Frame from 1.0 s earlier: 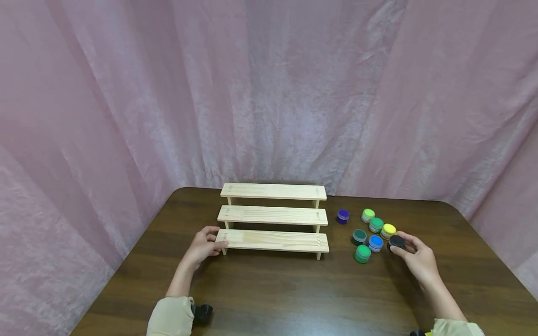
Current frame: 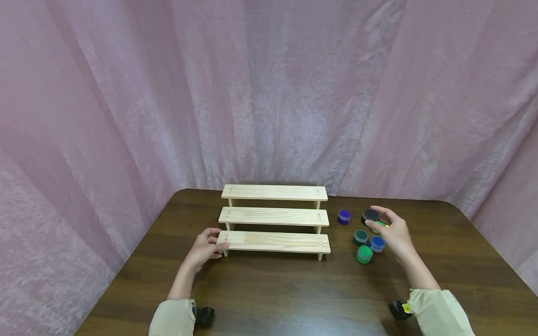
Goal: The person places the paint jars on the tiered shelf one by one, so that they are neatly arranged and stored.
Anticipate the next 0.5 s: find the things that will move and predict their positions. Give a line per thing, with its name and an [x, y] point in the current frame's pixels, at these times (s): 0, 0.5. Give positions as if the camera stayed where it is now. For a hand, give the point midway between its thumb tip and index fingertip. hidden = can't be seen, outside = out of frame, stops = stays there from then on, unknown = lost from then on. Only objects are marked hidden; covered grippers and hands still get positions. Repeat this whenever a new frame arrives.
black paint jar: [370, 217] [351, 206]
right hand: [365, 212] [346, 201]

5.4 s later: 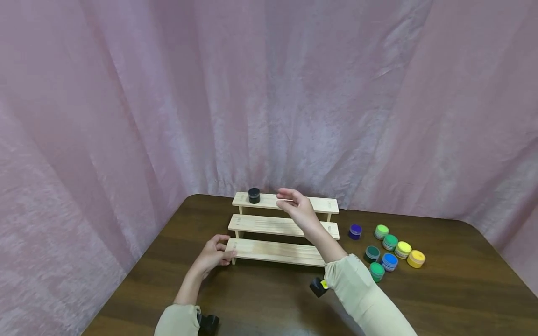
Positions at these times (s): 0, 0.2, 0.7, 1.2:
right hand: [275, 195] [283, 197] [305, 210] [328, 215]

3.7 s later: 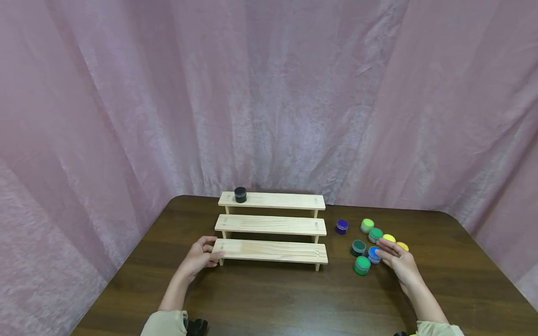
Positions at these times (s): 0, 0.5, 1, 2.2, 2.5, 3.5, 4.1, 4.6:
blue paint jar: [375, 254] [375, 254] [375, 254] [377, 252] [379, 249] [370, 236] [359, 229] [346, 220]
right hand: [373, 244] [370, 248] [370, 249] [372, 247] [374, 245] [366, 231] [353, 223] [341, 214]

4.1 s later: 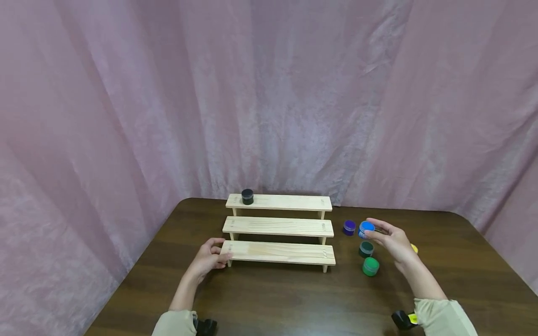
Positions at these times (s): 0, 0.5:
blue paint jar: [367, 230] [353, 221]
right hand: [360, 224] [349, 215]

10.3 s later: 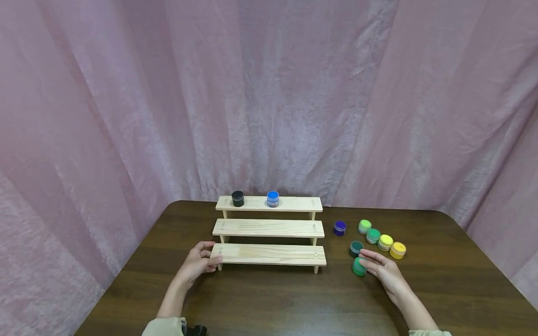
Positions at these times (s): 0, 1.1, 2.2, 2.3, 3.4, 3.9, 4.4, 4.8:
green paint jar: [360, 267] [360, 267] [358, 266] [357, 266] [344, 244] [336, 230] [320, 212] [311, 203]
right hand: [356, 254] [353, 262] [352, 258] [351, 258] [339, 236] [331, 222] [314, 206] [305, 198]

